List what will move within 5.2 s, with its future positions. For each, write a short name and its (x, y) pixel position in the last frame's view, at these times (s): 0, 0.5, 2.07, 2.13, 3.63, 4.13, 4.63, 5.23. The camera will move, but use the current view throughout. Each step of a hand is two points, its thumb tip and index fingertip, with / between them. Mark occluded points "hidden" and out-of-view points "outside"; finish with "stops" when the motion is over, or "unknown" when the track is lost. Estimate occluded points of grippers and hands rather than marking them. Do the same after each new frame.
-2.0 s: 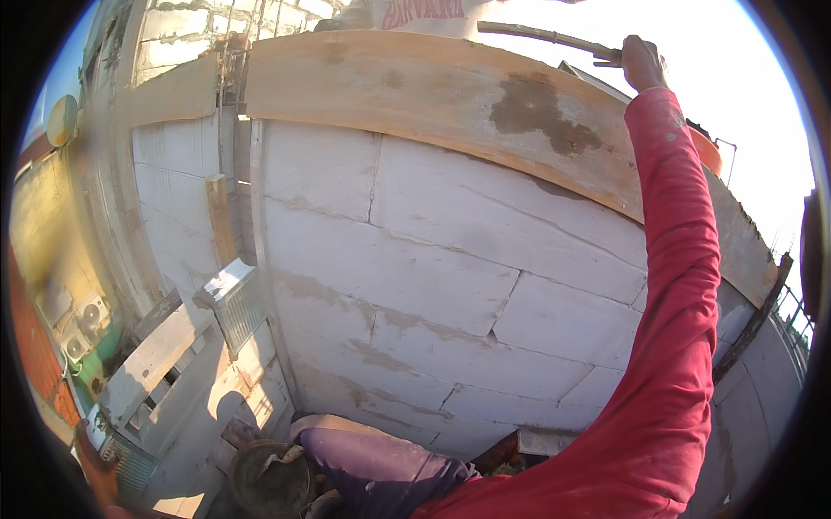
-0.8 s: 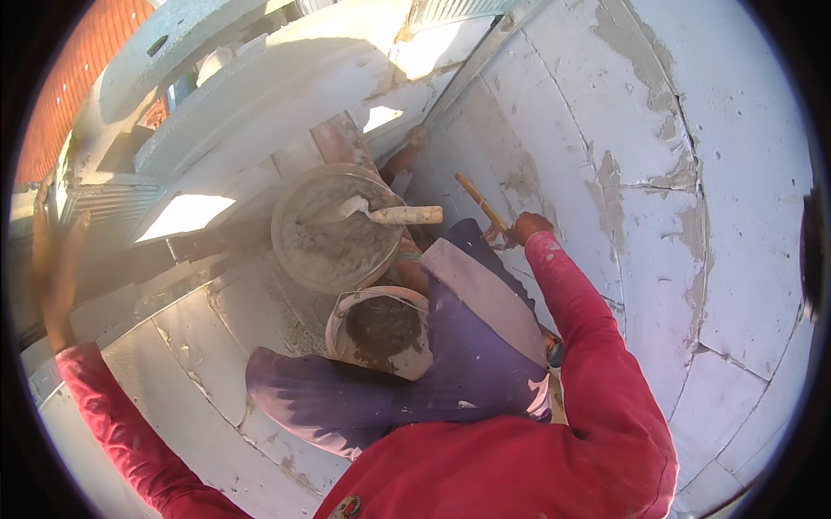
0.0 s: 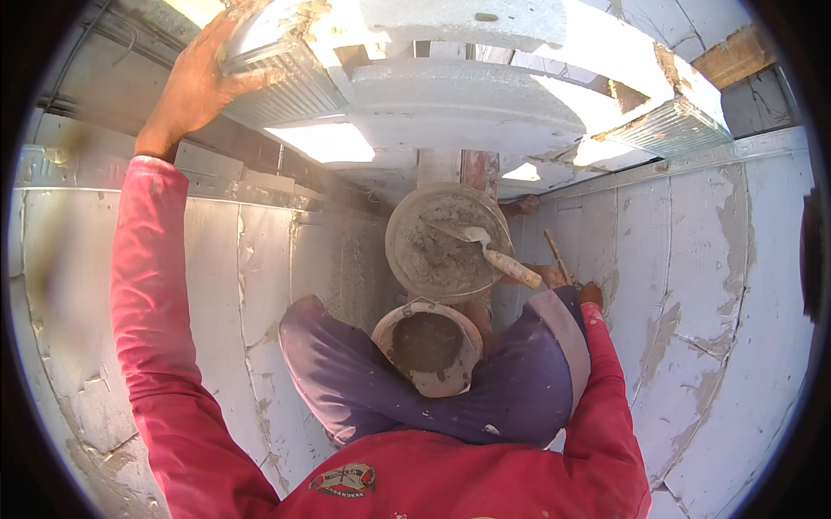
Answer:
claw hammer with wooden handle: (558, 259) (560, 225) stops
masonry trowel with wooden handle: (480, 239) (479, 240) outside outside outside outside outside hidden
left hand: (264, 77)/(250, 12) (269, 76)/outside (293, 78)/(267, 7) (287, 79)/(262, 7) (278, 86)/(274, 13) (281, 93)/(270, 9) stops
right hand: (579, 286)/(587, 289) (508, 270)/(518, 249) outside outside unknown

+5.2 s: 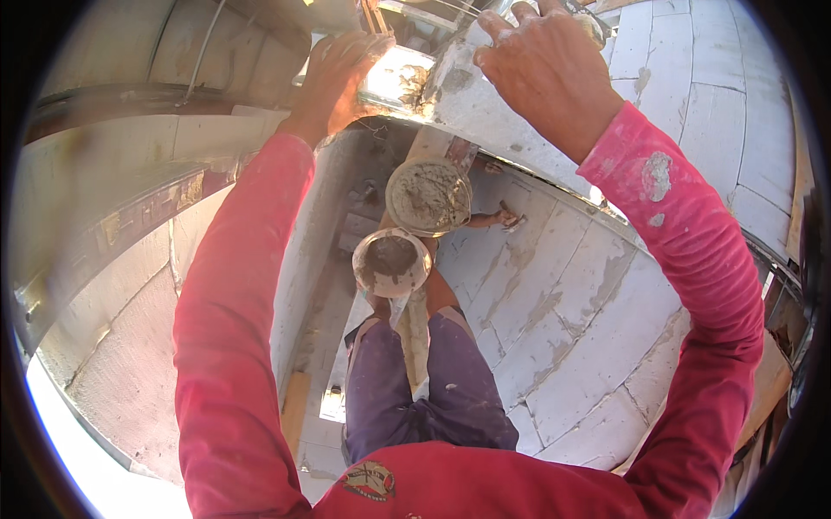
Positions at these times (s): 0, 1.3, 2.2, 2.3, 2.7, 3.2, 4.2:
masonry trowel with wooden handle: (478, 35) (476, 26) (439, 57) (458, 57) (445, 62) (449, 174) (447, 311)
left hand: (375, 106)/(393, 40) (375, 114)/(386, 56) (370, 105)/(385, 53) (374, 104)/(389, 53) (375, 103)/(390, 52) (368, 107)/(385, 57) (386, 119)/(395, 113)
right hand: (514, 57)/(524, 58) (509, 50)/(507, 49) (493, 48)/(503, 57) (500, 49)/(510, 58) (512, 47)/(520, 54) (590, 62)/(590, 56) (448, 347)/(460, 332)

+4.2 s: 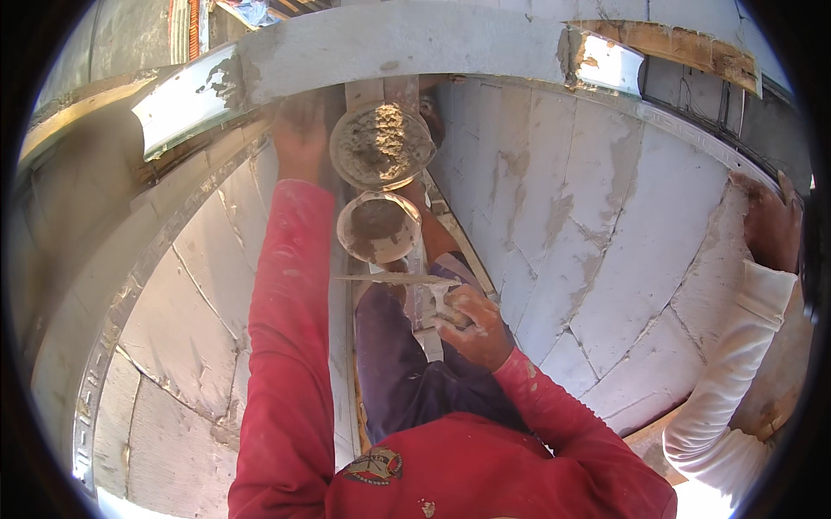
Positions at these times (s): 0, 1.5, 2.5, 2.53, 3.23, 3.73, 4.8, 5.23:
masonry trowel with wooden handle: (422, 283) (323, 226) (340, 244) (338, 246) (343, 225) (333, 219) (336, 215) (322, 232)
left hand: (283, 101)/(293, 87) (292, 89)/(301, 75) (270, 136)/(239, 122) (260, 134)/(226, 122) (248, 78)/(223, 25) (267, 89)/(265, 23) (266, 85)/(262, 21) (261, 87)/(247, 21)
right hand: (437, 323)/(445, 303) (347, 268)/(352, 240) (371, 272)/(374, 249) (370, 273)/(373, 250) (371, 254)/(377, 240) (364, 252)/(366, 232) (366, 244)/(371, 228) (358, 257)/(360, 238)

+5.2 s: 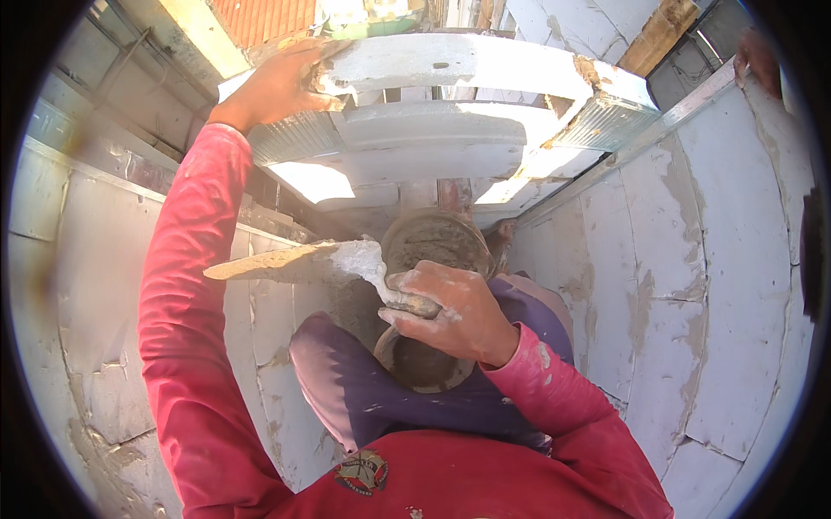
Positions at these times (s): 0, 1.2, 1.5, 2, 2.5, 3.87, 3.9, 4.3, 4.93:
masonry trowel with wooden handle: (348, 261) (406, 189) (423, 171) (434, 164) (454, 155) outside outside outside outside
left hand: (327, 105)/(332, 45) (288, 180)/(289, 174) (278, 168)/(282, 167) (300, 165)/(307, 161) (308, 158)/(287, 144) (261, 119)/(285, 66) (258, 116)/(285, 67) (270, 125)/(289, 66) (285, 110)/(284, 87)
right hand: (391, 316)/(397, 286) (427, 267)/(434, 241) (438, 254)/(443, 234) (445, 243)/(445, 228) (459, 232)/(462, 217) (425, 7)/(422, 21) (421, 4)/(418, 17) outside (323, 11)/(333, 6)

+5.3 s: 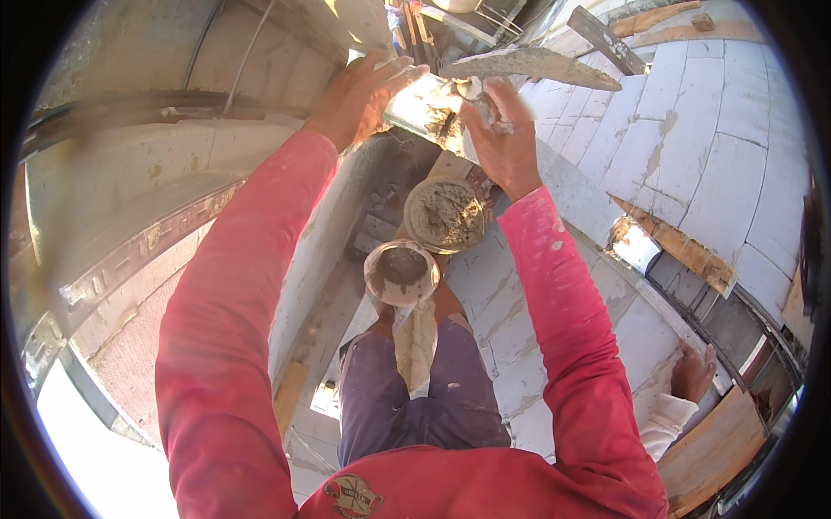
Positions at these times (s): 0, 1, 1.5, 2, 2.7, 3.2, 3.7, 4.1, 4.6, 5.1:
masonry trowel with wooden handle: (500, 67) (498, 65) (514, 48) (537, 77) (424, 287) (408, 277) (409, 284) (427, 293) (476, 210) (439, 201)
left hand: (394, 100)/(423, 64) (390, 93)/(423, 65) (403, 105)/(417, 70) (394, 121)/(424, 64) (385, 113)/(406, 62) unknown
right hand: (463, 107)/(471, 87) (458, 99)/(465, 81) (478, 91)/(490, 73) (519, 134)/(527, 121) (430, 311)/(436, 301) (414, 300)/(417, 290) (425, 300)/(427, 287) (438, 332)/(440, 317) (428, 268)/(448, 246) (460, 250)/(441, 231)

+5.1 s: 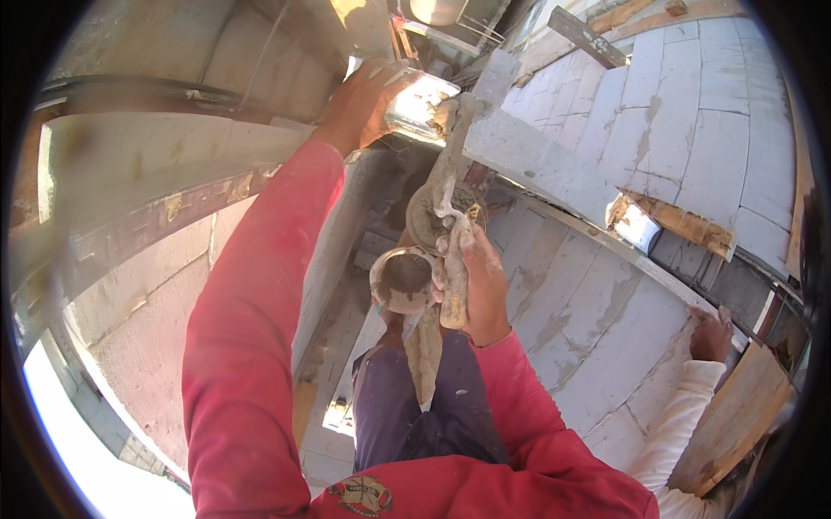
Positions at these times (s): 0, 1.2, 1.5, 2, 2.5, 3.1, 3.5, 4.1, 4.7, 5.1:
masonry trowel with wooden handle: (448, 188) (443, 171) (447, 168) (448, 169) (449, 165) (449, 157) (444, 180) (439, 175) (452, 178) (480, 181)
right hand: (472, 233)/(452, 219) (474, 203)/(446, 196) (480, 201)/(449, 197) (481, 199)/(447, 196) (488, 194)/(454, 189) (488, 184)/(455, 183) (471, 213)/(443, 206) (474, 207)/(446, 201) (491, 207)/(461, 202) (504, 219)/(484, 211)

